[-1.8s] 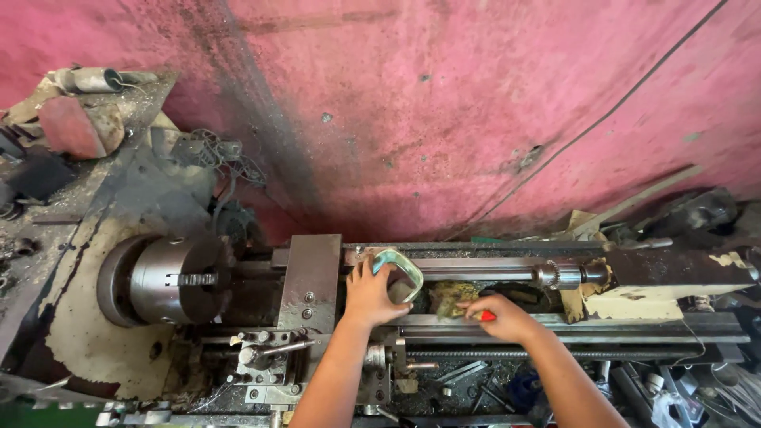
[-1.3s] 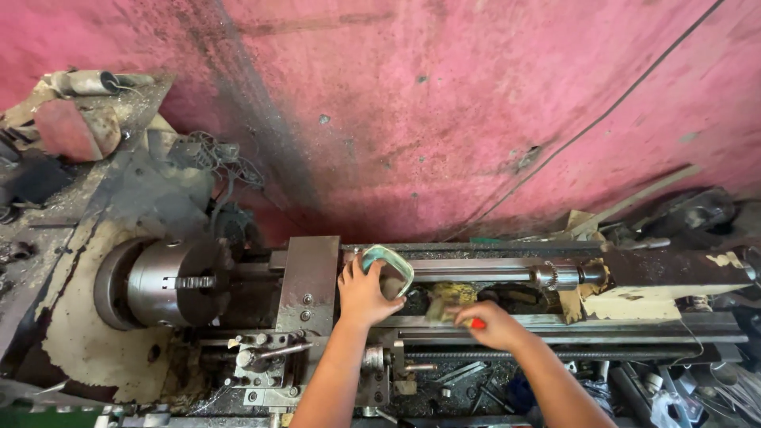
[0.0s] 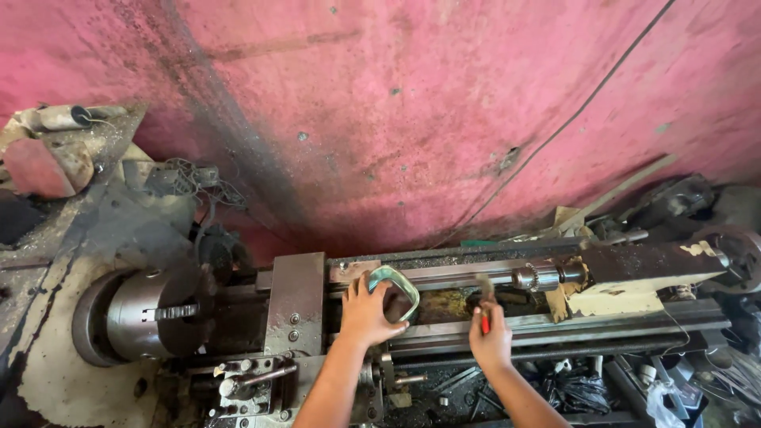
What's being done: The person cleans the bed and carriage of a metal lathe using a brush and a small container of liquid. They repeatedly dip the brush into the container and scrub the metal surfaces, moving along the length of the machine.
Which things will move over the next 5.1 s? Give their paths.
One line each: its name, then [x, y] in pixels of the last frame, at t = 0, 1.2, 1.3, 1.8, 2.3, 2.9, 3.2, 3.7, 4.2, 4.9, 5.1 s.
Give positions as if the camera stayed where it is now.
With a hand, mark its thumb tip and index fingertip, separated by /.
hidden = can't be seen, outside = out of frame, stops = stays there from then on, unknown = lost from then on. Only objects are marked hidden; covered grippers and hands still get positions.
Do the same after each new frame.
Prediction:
small green plastic container: [394, 294] [393, 295] [394, 294] [411, 295] [393, 292] [349, 288] [339, 287] [345, 284] [331, 280] [300, 290] [308, 290]
red-tipped wooden paintbrush: [485, 303] [493, 302] [471, 307] [517, 308] [461, 306] [403, 314] [380, 317] [387, 312] [388, 316] [366, 314] [372, 310]
left hand: [406, 327]/[389, 285] [406, 326]/[391, 286] [407, 325]/[392, 286] [420, 332]/[408, 288] [406, 324]/[390, 284] [368, 314]/[342, 279] [361, 313]/[332, 281] [365, 310]/[338, 277] [355, 305]/[324, 273] [327, 305]/[291, 284] [336, 307]/[299, 283]
right hand: [477, 313]/[480, 309] [483, 313]/[486, 303] [466, 323]/[465, 306] [510, 312]/[509, 302] [453, 319]/[455, 304] [401, 327]/[393, 312] [377, 326]/[369, 314] [385, 320]/[378, 310] [384, 322]/[377, 313] [360, 320]/[354, 314] [371, 316]/[363, 309]

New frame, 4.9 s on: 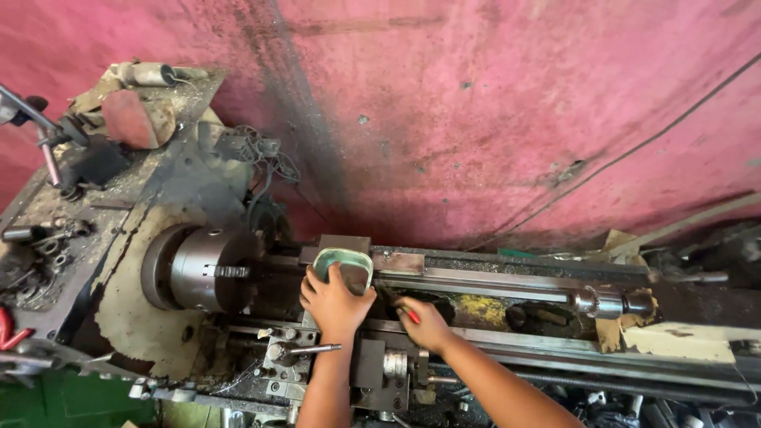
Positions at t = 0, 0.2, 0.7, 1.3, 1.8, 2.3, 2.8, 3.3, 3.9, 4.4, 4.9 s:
small green plastic container: [345, 272] [353, 274] [374, 277] [407, 285] [421, 292] [405, 282] [414, 291] [409, 290] [403, 279] [399, 281] [411, 288]
red-tipped wooden paintbrush: [404, 308] [410, 305] [413, 311] [487, 319] [491, 319] [448, 319] [480, 313] [468, 322] [446, 318] [447, 318] [458, 324]
left hand: [369, 292]/[337, 265] [377, 295]/[345, 266] [392, 304]/[366, 270] [420, 319]/[402, 277] [434, 325]/[419, 281] [426, 311]/[401, 277] [429, 321]/[409, 285] [427, 319]/[403, 285] [420, 307]/[396, 274] [416, 309]/[392, 279] [426, 320]/[404, 286]
right hand: [398, 312]/[392, 305] [409, 311]/[401, 302] [408, 314]/[401, 308] [486, 325]/[482, 316] [490, 325]/[486, 316] [441, 318]/[438, 314] [477, 310]/[472, 309] [470, 329]/[463, 317] [435, 326]/[434, 320] [449, 330]/[446, 325] [455, 336]/[454, 332]

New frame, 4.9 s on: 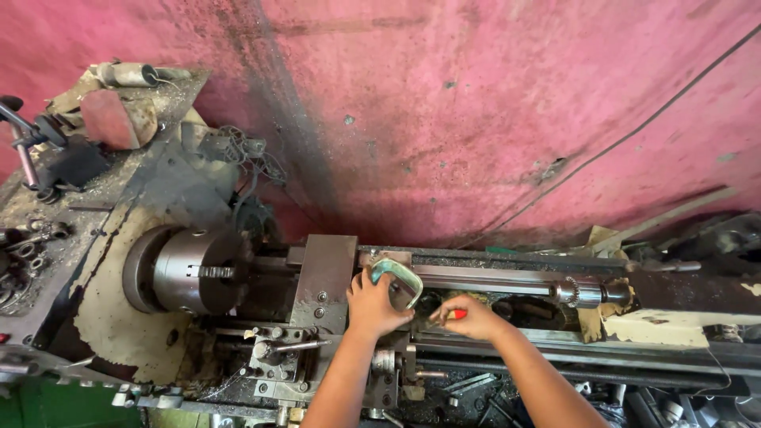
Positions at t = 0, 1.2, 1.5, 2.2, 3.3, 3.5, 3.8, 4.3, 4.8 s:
small green plastic container: [397, 284] [427, 299] [439, 303] [443, 304] [427, 306] stops
red-tipped wooden paintbrush: [444, 317] [502, 331] [512, 333] [516, 335] [427, 300] [425, 302] [438, 295] [454, 298] [455, 310]
left hand: [412, 315]/[389, 282] [428, 337]/[432, 282] [431, 342]/[447, 288] [428, 340]/[450, 290] [382, 350]/[376, 331] [379, 351]/[370, 334] [378, 350]/[366, 334] [378, 350]/[370, 334] [381, 350]/[377, 341]
right hand: [441, 329]/[440, 326] [508, 333]/[505, 335] [518, 336]/[515, 333] [521, 335]/[519, 335] [424, 299]/[426, 299] [423, 300]/[426, 300] [433, 291]/[437, 291] [467, 295]/[466, 298] [476, 302]/[462, 302]

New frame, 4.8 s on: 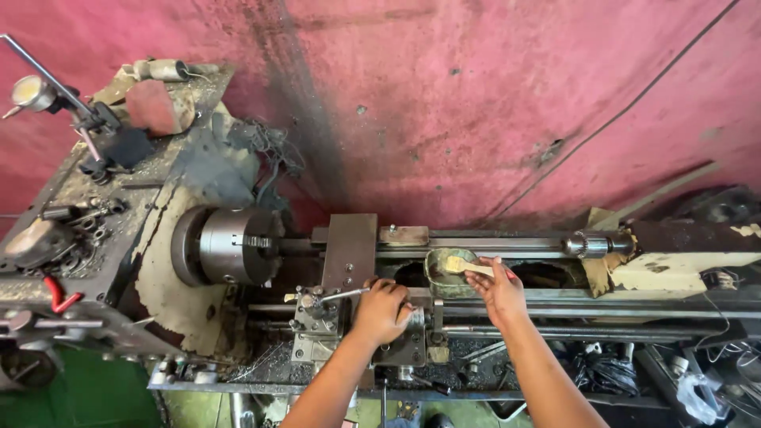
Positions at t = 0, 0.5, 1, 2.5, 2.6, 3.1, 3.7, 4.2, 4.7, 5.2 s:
red-tipped wooden paintbrush: [476, 267] [458, 305] [441, 322] [436, 360] [440, 360] [438, 296] [418, 267] [415, 259] [435, 347] [450, 363]
left hand: [410, 307]/[406, 300] [403, 300]/[404, 298] [401, 299]/[404, 300] [398, 296]/[403, 303] [399, 295]/[401, 302] [398, 295]/[400, 294] [397, 291]/[400, 287] [396, 288]/[400, 283] [410, 298]/[416, 284] [443, 305]/[429, 298]
right hand: [495, 257]/[481, 259] [460, 302]/[462, 303] [423, 323]/[420, 312] [423, 351]/[422, 351] [427, 353]/[428, 353] [421, 299]/[426, 300] [403, 268]/[418, 275] [399, 266]/[414, 273] [419, 341]/[422, 338] [436, 356]/[440, 351]

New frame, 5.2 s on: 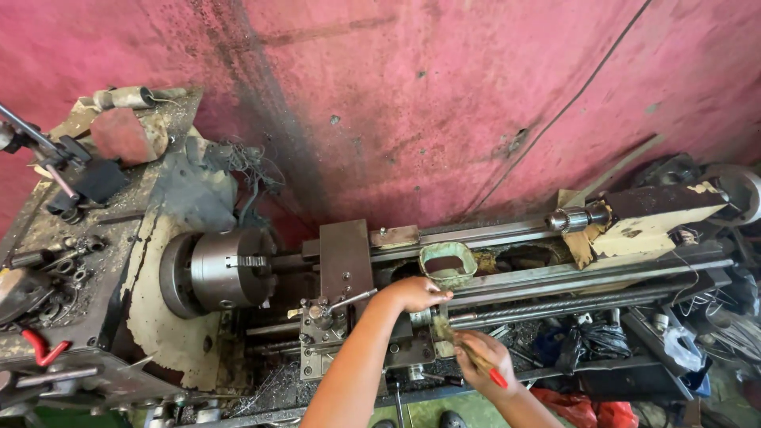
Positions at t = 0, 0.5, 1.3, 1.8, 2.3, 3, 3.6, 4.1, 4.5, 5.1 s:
red-tipped wooden paintbrush: [471, 352] [466, 334] [473, 349] [469, 357] [472, 360] [481, 354] [478, 353] [475, 337] [456, 344] [462, 339]
left hand: [456, 296]/[438, 293] [446, 273]/[441, 291] [451, 279]/[440, 288] [454, 297]/[440, 290] [446, 292]/[438, 295] [451, 332]/[437, 288] [457, 323]/[438, 302] [452, 299]/[438, 303] [453, 299]/[436, 301] [454, 308]/[438, 299]
right hand: [456, 347]/[459, 341] [457, 324]/[457, 328] [460, 340]/[462, 342] [453, 351]/[452, 347] [459, 358]/[459, 353] [466, 349]/[466, 343] [463, 347]/[461, 340] [459, 332]/[462, 325] [443, 339]/[443, 340] [449, 332]/[449, 332]

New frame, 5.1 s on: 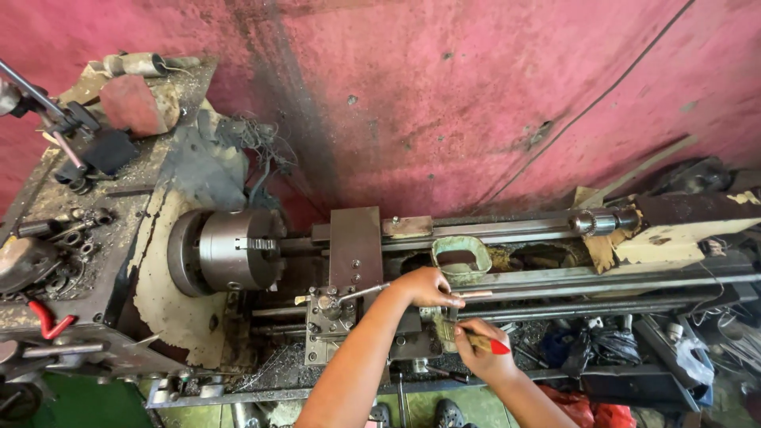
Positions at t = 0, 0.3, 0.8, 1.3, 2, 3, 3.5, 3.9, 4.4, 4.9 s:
red-tipped wooden paintbrush: [471, 339] [468, 336] [458, 338] [471, 345] [488, 364] [493, 300] [490, 294] [498, 307] [515, 315] [513, 314]
left hand: [465, 307]/[448, 295] [466, 296]/[447, 298] [464, 294]/[447, 301] [463, 291]/[456, 294] [460, 340]/[468, 281] [461, 341]/[453, 279] [459, 338]/[453, 282] [460, 338]/[457, 283] [453, 346]/[442, 338] [449, 336]/[456, 289]
right hand: [457, 330]/[457, 330] [449, 326]/[450, 320] [439, 330]/[439, 324] [458, 341]/[457, 331] [469, 354]/[471, 349] [479, 294]/[479, 292] [471, 289]/[474, 291] [486, 307]/[485, 314] [505, 305]/[507, 316] [503, 304]/[503, 314]

